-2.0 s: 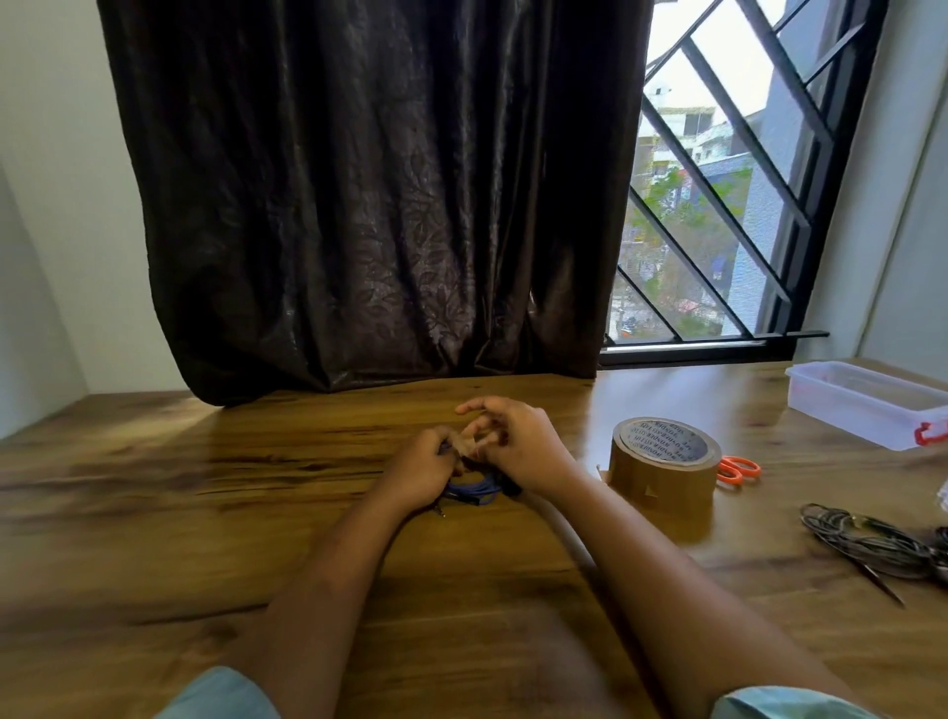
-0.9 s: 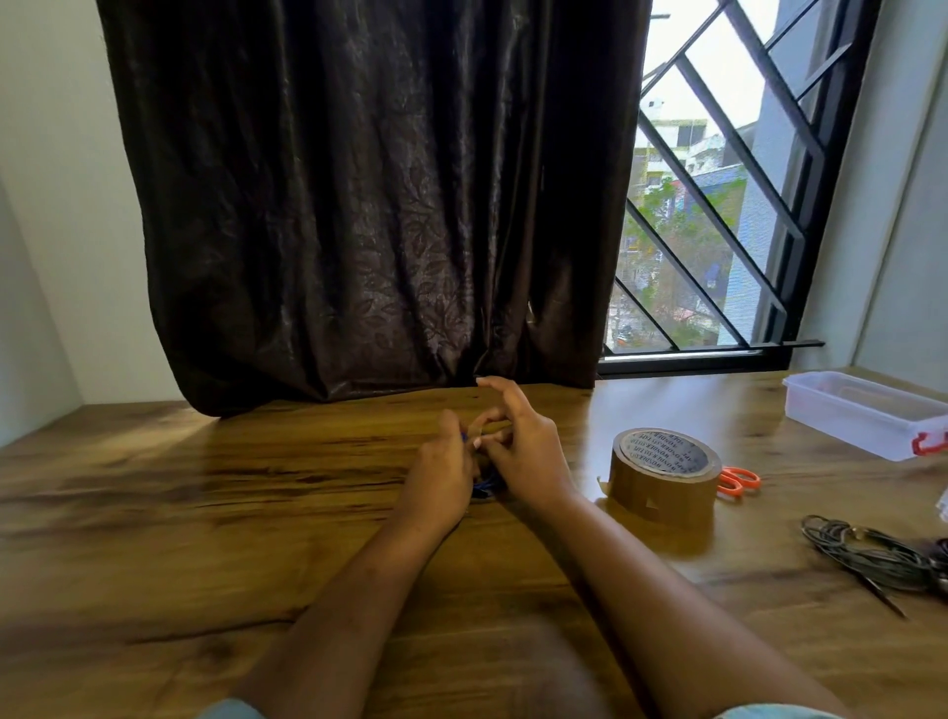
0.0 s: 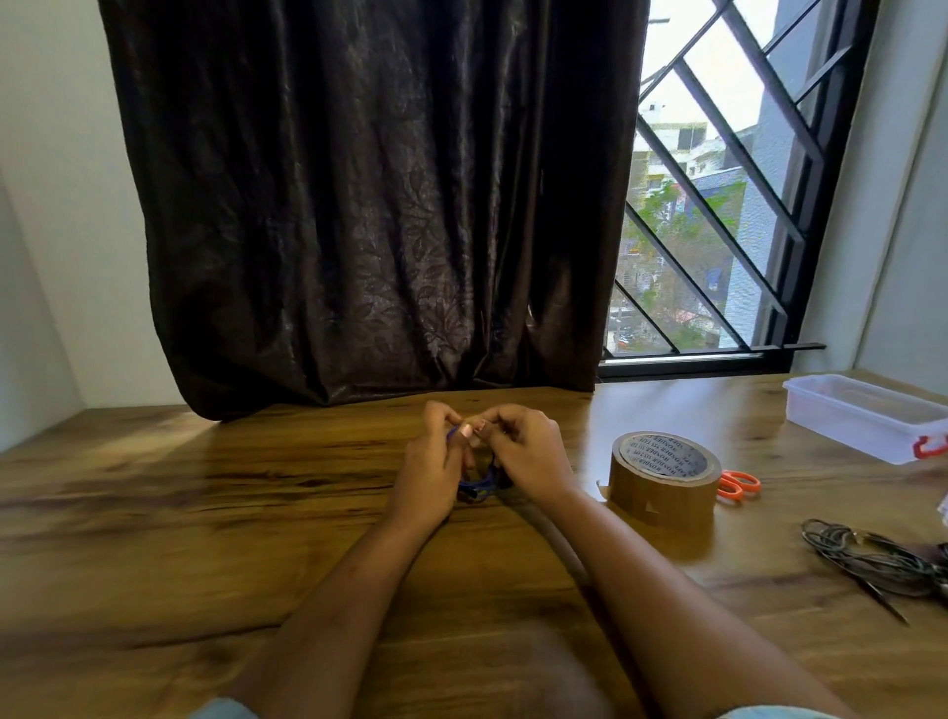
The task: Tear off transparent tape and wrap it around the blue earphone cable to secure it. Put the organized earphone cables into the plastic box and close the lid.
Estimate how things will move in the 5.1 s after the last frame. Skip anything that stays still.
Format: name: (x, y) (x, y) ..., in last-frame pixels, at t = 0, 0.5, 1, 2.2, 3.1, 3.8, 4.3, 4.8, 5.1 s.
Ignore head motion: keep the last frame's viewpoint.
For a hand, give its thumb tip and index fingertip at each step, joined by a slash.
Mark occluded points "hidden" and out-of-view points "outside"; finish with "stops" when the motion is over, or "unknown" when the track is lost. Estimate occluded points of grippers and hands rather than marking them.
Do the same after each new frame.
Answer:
blue earphone cable: (476, 471) (482, 467) (469, 459) (475, 459) (489, 463) (678, 554) (796, 584) (821, 590) (821, 590)
left hand: (468, 425)/(463, 423) (482, 433)/(487, 411) (458, 423)/(462, 416) (476, 431)/(479, 419) (479, 442)/(477, 430) (639, 537)/(637, 528) (771, 563)/(771, 553) (822, 522)/(835, 516) (910, 440)/(908, 442)
right hand: (478, 423)/(468, 424) (490, 411)/(489, 400) (465, 442)/(468, 413) (482, 419)/(473, 429) (505, 428)/(501, 426) (719, 560)/(721, 555) (847, 567)/(815, 550) (899, 542)/(867, 510) outside

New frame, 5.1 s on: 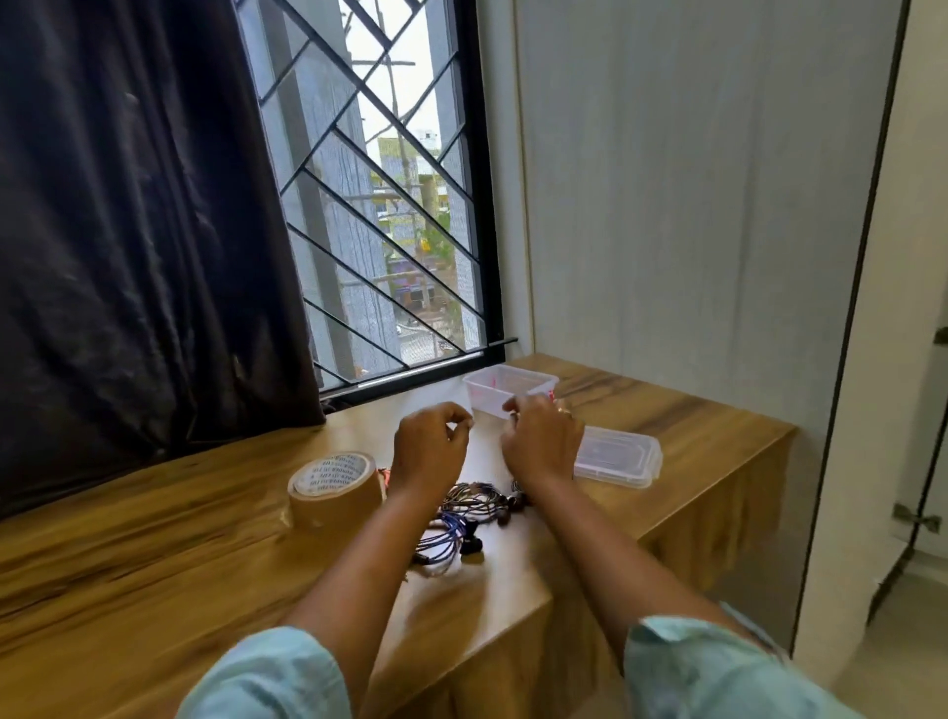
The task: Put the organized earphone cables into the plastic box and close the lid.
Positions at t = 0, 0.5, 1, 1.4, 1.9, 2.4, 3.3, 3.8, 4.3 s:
blue earphone cable: (441, 543) (441, 543) (441, 543) (441, 543) (424, 535) (405, 527) (186, 600) (221, 593) (221, 593)
grey earphone cable: (477, 503) (477, 503) (477, 503) (477, 503) (477, 503) (477, 503) (477, 503) (457, 501) (436, 499)
clear plastic box with red latches: (508, 390) (508, 390) (408, 386) (167, 594) (171, 618) (233, 585) (241, 592) (270, 573) (279, 570)
left hand: (466, 416)/(470, 417) (454, 422)/(458, 423) (326, 395)/(301, 382) (44, 628)/outside (119, 666)/(81, 655) (179, 620)/(153, 618) (136, 615)/(138, 588) (164, 609)/(190, 579) (179, 606)/(180, 564)
right hand: (517, 417)/(511, 403) (516, 420)/(515, 403) (464, 405)/(436, 404) (277, 597)/(229, 631) (388, 555)/(380, 514) (404, 530)/(407, 525) (238, 581)/(204, 595) (433, 503)/(431, 489) (456, 499)/(451, 492)

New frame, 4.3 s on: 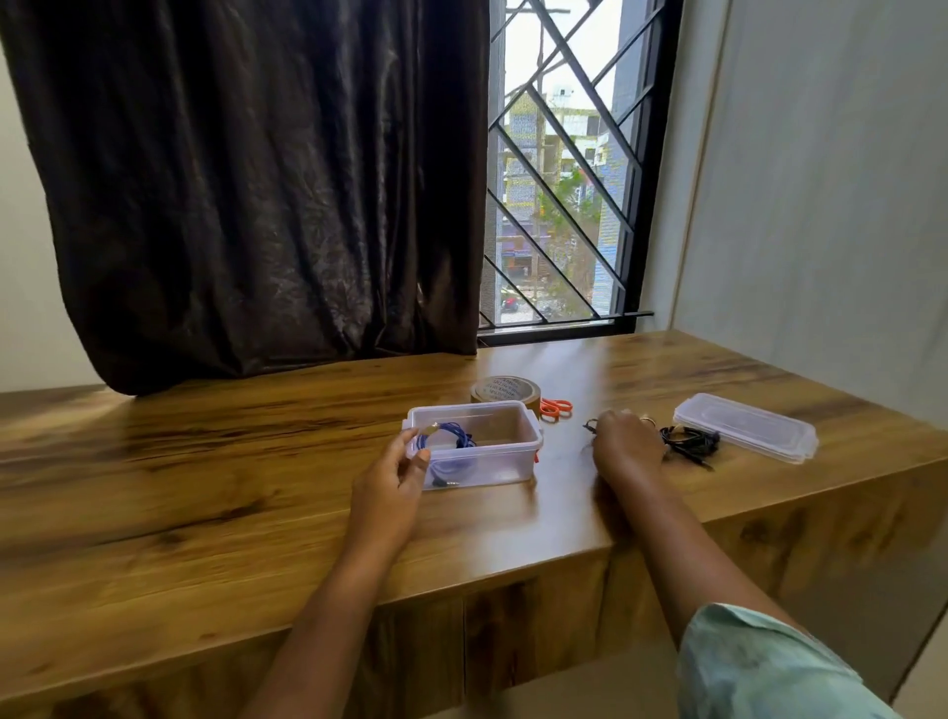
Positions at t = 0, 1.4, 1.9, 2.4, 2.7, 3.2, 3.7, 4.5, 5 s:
grey earphone cable: (597, 426) (468, 434) (468, 434) (468, 434) (468, 434) (468, 434) (468, 434) hidden hidden
black earphone cable: (690, 443) (679, 435) (622, 418) (485, 430) (484, 435) (484, 435) (484, 435) hidden hidden
clear plastic lid: (745, 427) (745, 427) (745, 427) (745, 427) (745, 427) (716, 434) (493, 386) (477, 419) (482, 425)
left hand: (422, 447)/(417, 421) (467, 439)/(453, 433) (441, 417)/(449, 421) (436, 426)/(446, 415) (427, 423)/(438, 406) (430, 418)/(431, 409) (408, 406)/(421, 409) (425, 419)/(416, 408) (417, 425)/(412, 409)
right hand: (610, 432)/(603, 426) (683, 446)/(691, 436) (621, 423)/(621, 416) (493, 425)/(495, 432) (625, 415)/(619, 406) (693, 440)/(694, 420) (514, 403)/(509, 399) (467, 420)/(454, 421) (530, 418)/(538, 433)

